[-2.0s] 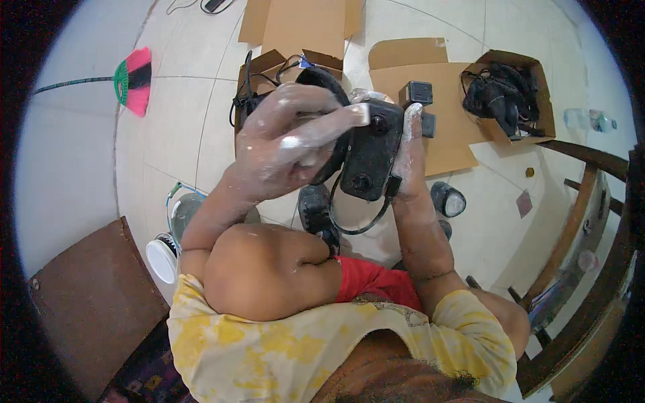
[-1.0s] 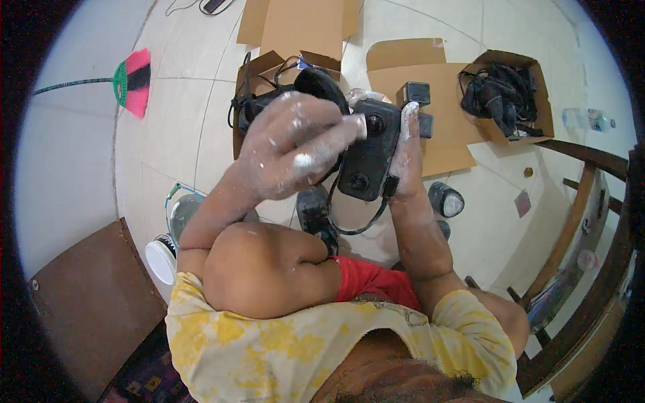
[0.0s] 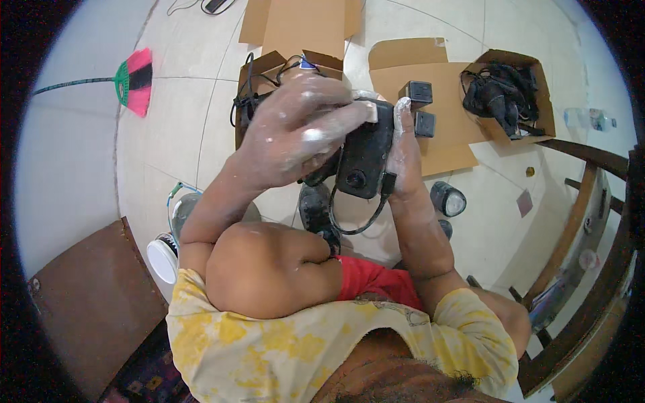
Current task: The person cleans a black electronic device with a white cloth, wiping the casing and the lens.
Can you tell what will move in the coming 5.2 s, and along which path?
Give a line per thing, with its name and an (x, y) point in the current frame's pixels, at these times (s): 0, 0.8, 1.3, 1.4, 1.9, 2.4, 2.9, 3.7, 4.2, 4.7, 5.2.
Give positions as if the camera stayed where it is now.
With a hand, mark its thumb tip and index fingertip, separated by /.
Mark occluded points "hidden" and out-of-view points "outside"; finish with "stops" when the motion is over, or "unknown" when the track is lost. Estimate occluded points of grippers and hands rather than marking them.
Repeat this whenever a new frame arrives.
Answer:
black dual-lens camera headset: (366, 148) (386, 138) (383, 142) (385, 143) (384, 146) (381, 148) (362, 155) (363, 169) (359, 129) (363, 131) (359, 145)
small white cloth: (369, 112) (375, 143) (370, 125) (373, 129) (368, 110) (372, 106) (380, 126) (379, 121) (374, 138) (368, 156) (361, 123)
left hand: (338, 142)/(367, 112) (342, 158)/(373, 137) (342, 157)/(372, 132) (344, 155)/(372, 133) (341, 136)/(374, 119) (341, 134)/(376, 114) (343, 135)/(385, 124) (349, 165)/(373, 145) (340, 175)/(370, 161) (337, 173)/(379, 158) (335, 149)/(359, 130)
right hand: (409, 98)/(353, 95) (418, 93)/(362, 94) (415, 93)/(360, 96) (414, 92)/(360, 97) (415, 93)/(363, 96) (414, 95)/(362, 97) (394, 92)/(346, 102) (373, 94)/(344, 105) (366, 91)/(346, 101) (371, 87)/(347, 100) (378, 84)/(352, 93)

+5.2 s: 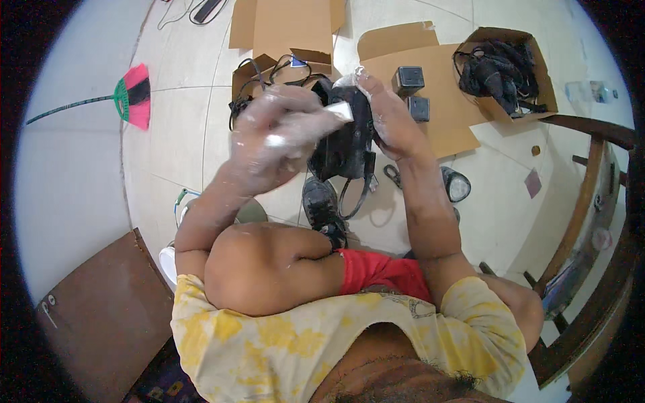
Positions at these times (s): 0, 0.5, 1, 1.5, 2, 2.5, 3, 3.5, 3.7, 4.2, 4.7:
black dual-lens camera headset: (348, 135) (354, 149) (357, 123) (359, 138) (385, 121) (398, 123) (395, 121) (388, 104) (389, 102) (387, 107) (378, 107)
small white cloth: (341, 112) (359, 122) (363, 139) (362, 114) (290, 64) (376, 140) (369, 115) (343, 87) (372, 123) (372, 138) (381, 143)
left hand: (319, 141)/(337, 119) (328, 143)/(363, 124) (334, 160)/(368, 143) (332, 147)/(366, 129) (286, 82)/(302, 65) (342, 139)/(372, 129) (340, 124)/(370, 117) (317, 99)/(327, 87) (346, 131)/(354, 117) (357, 131)/(353, 122) (363, 144)/(362, 134)
right hand: (359, 71)/(336, 84) (356, 77)/(332, 85) (366, 71)/(334, 85) (375, 69)/(339, 87) (406, 67)/(360, 74) (424, 69)/(374, 74) (414, 73)/(371, 77) (402, 74)/(362, 79) (404, 77)/(364, 81) (411, 75)/(373, 75) (411, 74)/(367, 81)

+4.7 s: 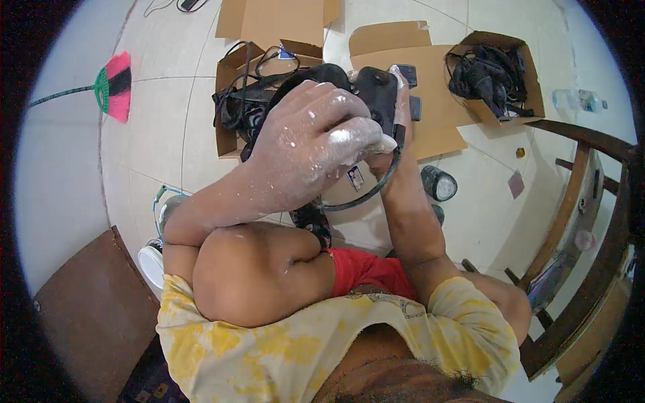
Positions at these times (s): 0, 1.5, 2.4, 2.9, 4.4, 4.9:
black dual-lens camera headset: (377, 105) (351, 115) (371, 112) (364, 114) (372, 112) (362, 121)
small white cloth: (386, 144) (344, 102) (323, 116) (319, 99) (329, 104) (352, 107)
left hand: (365, 144)/(366, 133) (336, 111)/(331, 99) (321, 121)/(316, 114) (310, 105)/(309, 100) (308, 120)/(329, 104) (321, 128)/(352, 114)
right hand: (415, 74)/(367, 77) (400, 78)/(363, 69) (419, 75)/(376, 68) (415, 74)/(372, 70) (421, 73)/(376, 63) (411, 72)/(365, 69)

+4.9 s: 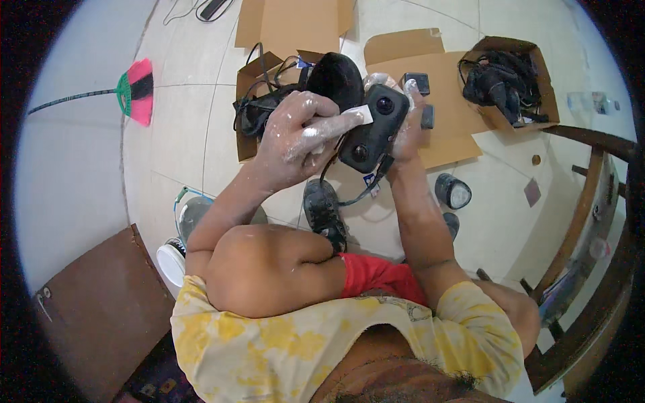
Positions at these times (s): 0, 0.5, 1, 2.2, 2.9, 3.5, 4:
black dual-lens camera headset: (373, 129) (376, 124) (375, 132) (369, 145) (366, 149) (377, 139) (379, 140)
small white cloth: (361, 116) (370, 138) (372, 147) (368, 127) (375, 125) (361, 120) (380, 138)
left hand: (333, 136)/(360, 123) (337, 147)/(376, 136) (335, 157)/(383, 147) (325, 145)/(368, 123) (328, 132)/(369, 123) (324, 128)/(361, 117) (342, 162)/(383, 135)
right hand: (419, 81)/(375, 79) (405, 81)/(366, 82) (400, 83)/(361, 88) (395, 82)/(352, 92) (388, 85)/(349, 97) (400, 82)/(360, 86) (403, 83)/(363, 87)

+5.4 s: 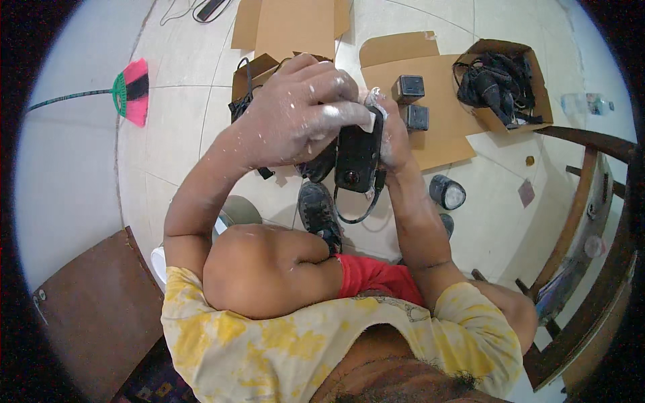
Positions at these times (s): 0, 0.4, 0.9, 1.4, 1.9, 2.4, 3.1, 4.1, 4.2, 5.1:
black dual-lens camera headset: (359, 148) (368, 143) (368, 143) (374, 145) (373, 146) (370, 146) (370, 147) (367, 145) (365, 146) (364, 154)
small white cloth: (367, 121) (366, 112) (371, 103) (364, 135) (344, 107) (301, 73) (291, 106) (355, 134) (350, 122) (366, 126)
left hand: (333, 127)/(364, 119) (325, 125)/(356, 115) (331, 124)/(367, 106) (325, 149)/(366, 134) (310, 130)/(347, 116) (276, 88)/(285, 64) (283, 105)/(280, 98) (329, 149)/(356, 135) (325, 149)/(355, 132) (330, 153)/(360, 133)
right hand: (379, 87)/(342, 98) (391, 85)/(353, 93) (392, 85)/(355, 89) (393, 88)/(355, 94) (391, 86)/(355, 94) (391, 87)/(353, 100) (389, 87)/(352, 95) (390, 87)/(350, 94) (390, 87)/(350, 94) (385, 87)/(345, 98)

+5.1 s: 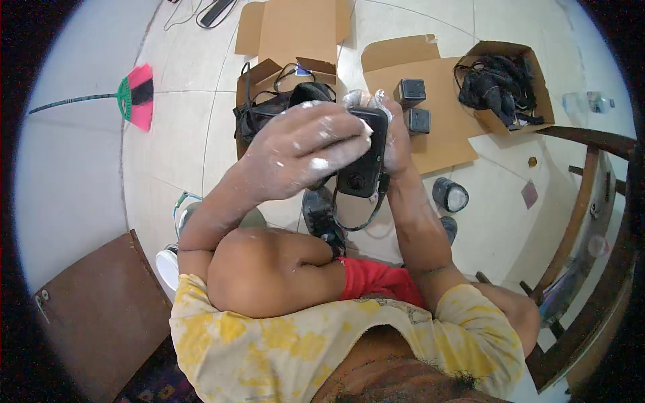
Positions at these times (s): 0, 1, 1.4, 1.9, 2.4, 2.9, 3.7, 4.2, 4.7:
small white cloth: (366, 129) (355, 135) (365, 149) (367, 146) (309, 91) (352, 119) (335, 119) (352, 118) (344, 127)
left hand: (331, 155)/(360, 136) (329, 155)/(355, 140) (333, 171)/(361, 151) (330, 158)/(355, 142) (301, 90)/(307, 74) (348, 124)/(345, 108) (328, 121)/(328, 110) (340, 121)/(336, 109) (339, 128)/(333, 117)

